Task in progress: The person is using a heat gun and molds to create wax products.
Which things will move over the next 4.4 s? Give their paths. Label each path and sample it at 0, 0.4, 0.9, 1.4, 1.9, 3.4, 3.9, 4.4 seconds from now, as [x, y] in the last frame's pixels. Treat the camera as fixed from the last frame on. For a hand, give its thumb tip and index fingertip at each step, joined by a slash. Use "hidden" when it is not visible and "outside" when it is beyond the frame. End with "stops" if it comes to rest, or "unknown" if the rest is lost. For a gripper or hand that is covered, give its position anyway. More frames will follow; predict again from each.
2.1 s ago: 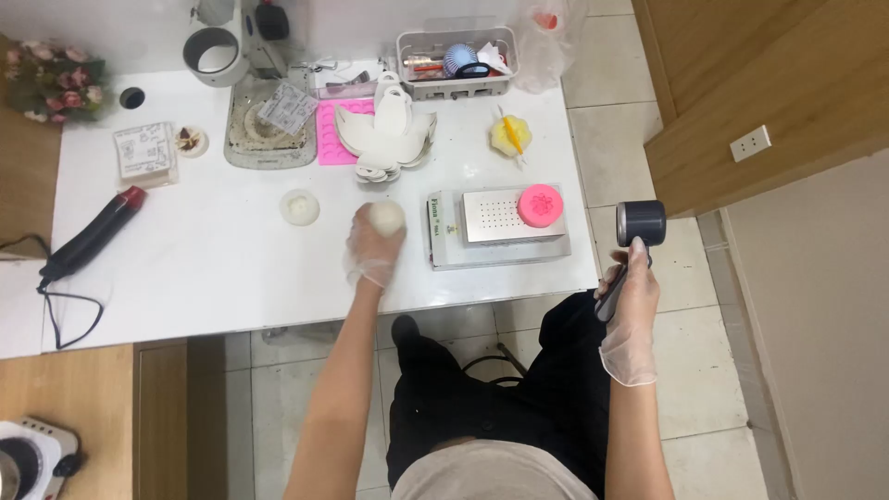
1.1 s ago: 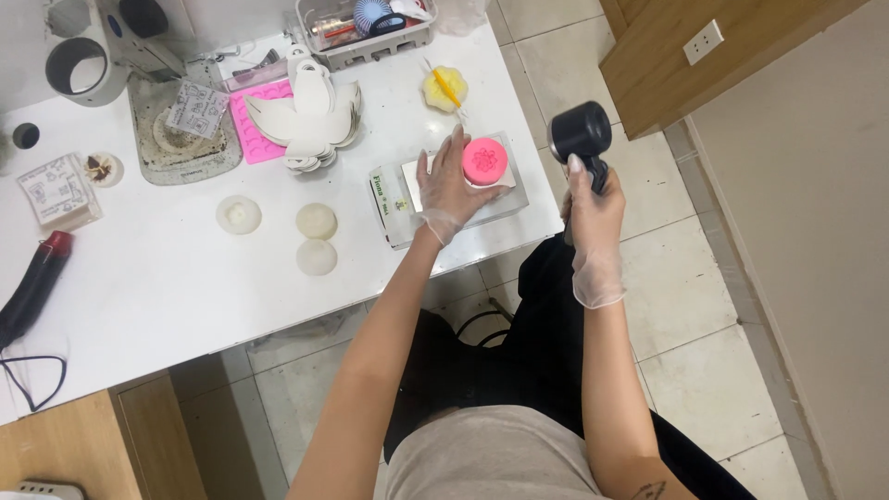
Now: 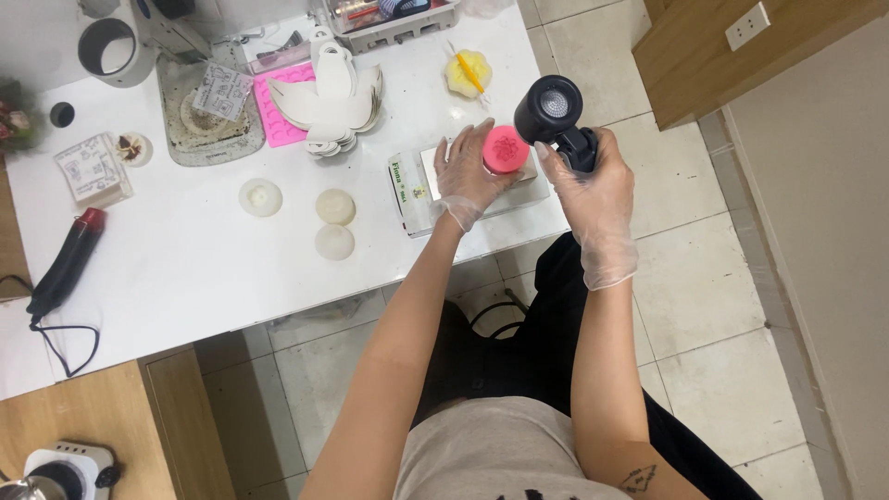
black handheld heat gun: [554, 119] [586, 118] [561, 120] [547, 121] [541, 113] [554, 137] [546, 139] [529, 142]
round pink silicone mold: [504, 149] [503, 145] [503, 150] [501, 150] [500, 154] [495, 154] [479, 160] [464, 165]
left hand: [527, 179]/[491, 122] [524, 176]/[487, 117] [527, 178]/[487, 126] [520, 179]/[486, 131] [518, 181]/[487, 135] [520, 182]/[484, 133] [502, 185]/[466, 142] [490, 189]/[448, 144]
right hand: [540, 149]/[570, 142] [568, 173]/[593, 144] [551, 158]/[575, 142] [532, 156]/[561, 140] [529, 150]/[556, 132] [542, 176]/[566, 161] [535, 178]/[560, 161] [519, 183]/[544, 165]

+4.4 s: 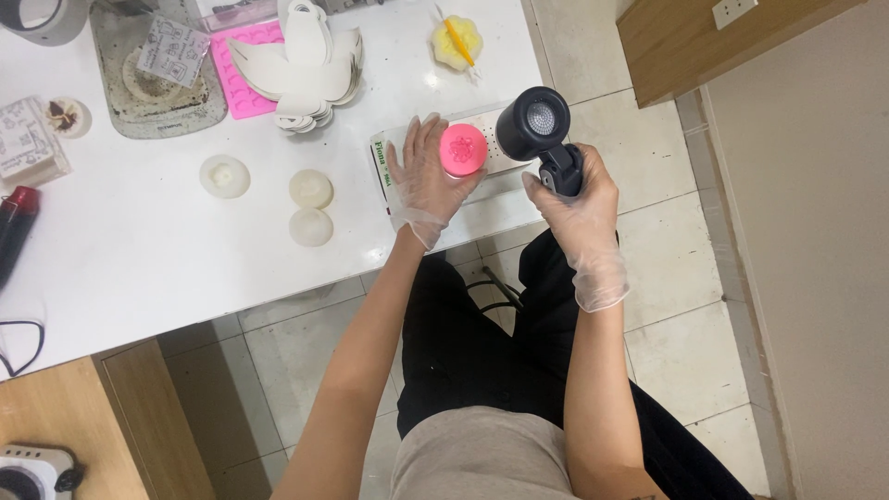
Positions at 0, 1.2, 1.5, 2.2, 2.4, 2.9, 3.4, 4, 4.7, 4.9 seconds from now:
black handheld heat gun: [539, 133] [534, 103] [532, 93] [518, 105] [525, 100] [524, 96] [513, 111] [507, 106] stops
left hand: [488, 176]/[444, 124] [390, 212]/[372, 179] [388, 209]/[375, 176] [388, 196]/[376, 166] stops
right hand: [526, 177]/[553, 158] [530, 147]/[539, 116] [535, 127]/[535, 104] [515, 143]/[521, 116] [525, 139]/[532, 114] [540, 117]/[528, 113] [518, 135]/[515, 128] [514, 124]/[511, 128] stops

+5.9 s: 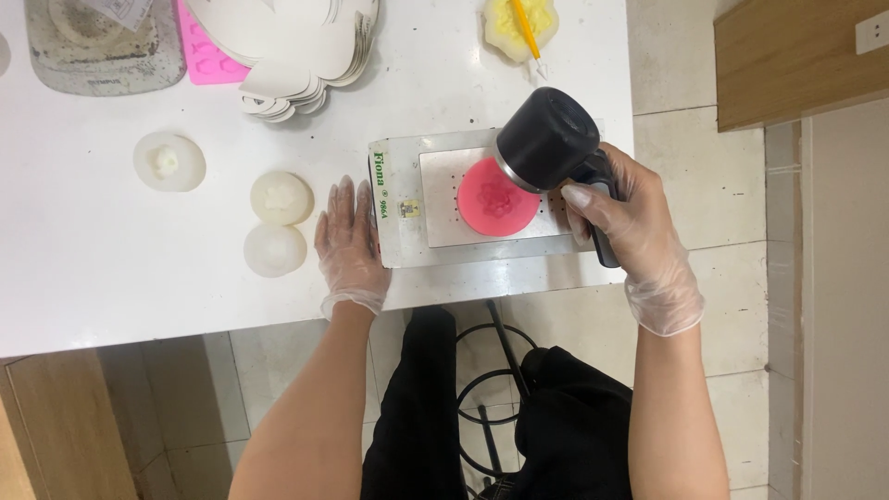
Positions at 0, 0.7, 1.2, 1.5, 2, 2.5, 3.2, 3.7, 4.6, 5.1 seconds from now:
black handheld heat gun: [556, 151] [560, 152] [565, 163] [576, 166] [577, 153] [567, 151] [554, 169] [564, 154] [555, 164] [562, 153]
right hand: [558, 187]/[560, 187] [567, 190]/[561, 183] [573, 205]/[562, 185] [581, 208]/[573, 185] [596, 188]/[588, 203] [577, 187]/[576, 202] [566, 210]/[562, 194] [575, 192]/[565, 188] [563, 204]/[564, 187] [567, 195]/[565, 180]

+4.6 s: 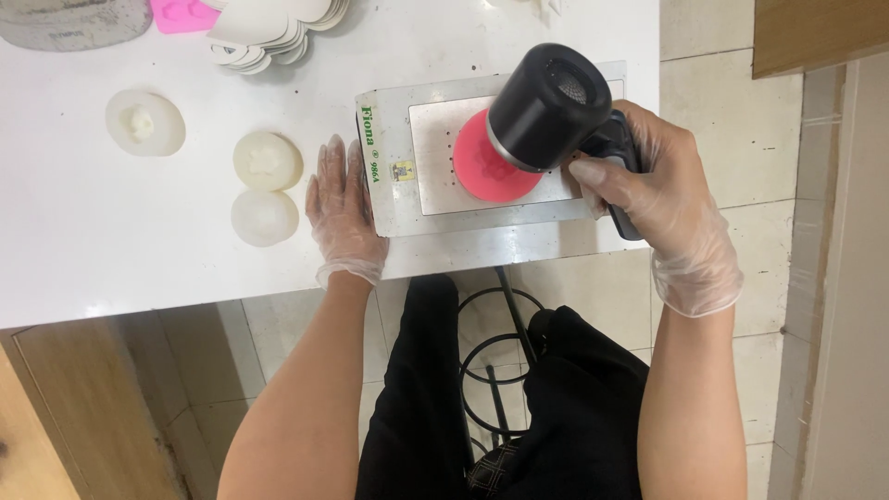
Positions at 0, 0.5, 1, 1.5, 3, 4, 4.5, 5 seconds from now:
black handheld heat gun: [560, 119] [569, 106] [565, 113] [565, 114] [562, 102] [577, 97] [575, 100] [567, 97]
right hand: [568, 169]/[571, 147] [574, 157]/[572, 140] [574, 165]/[575, 147] [570, 164]/[577, 148] [574, 151]/[570, 143] [586, 142]/[576, 139] [584, 151]/[574, 144] [582, 150]/[573, 139]

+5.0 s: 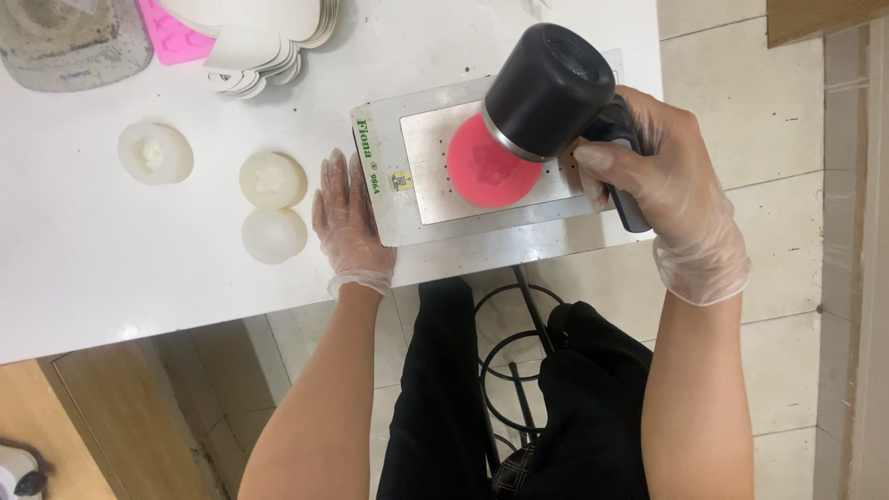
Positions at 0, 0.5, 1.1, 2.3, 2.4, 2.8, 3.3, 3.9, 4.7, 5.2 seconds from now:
right hand: [579, 157]/[571, 145] [573, 154]/[565, 137] [570, 157]/[566, 147] [567, 163]/[565, 155] [566, 161]/[564, 151] [570, 161]/[566, 154] [562, 158]/[565, 150] [568, 160]/[566, 150] [564, 154]/[563, 145] [562, 148]/[562, 133]

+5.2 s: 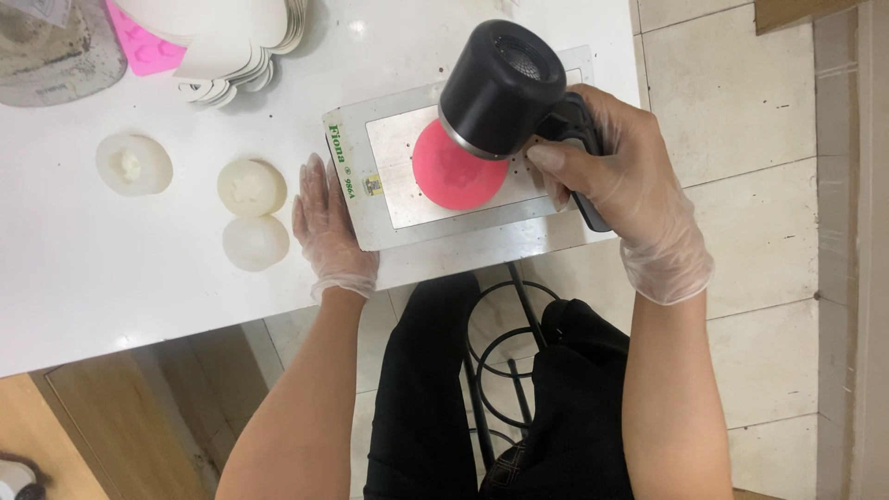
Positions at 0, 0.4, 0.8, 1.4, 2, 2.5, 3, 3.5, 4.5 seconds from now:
black handheld heat gun: [515, 100] [513, 99] [511, 98] [513, 106] [507, 108] [518, 115] stops

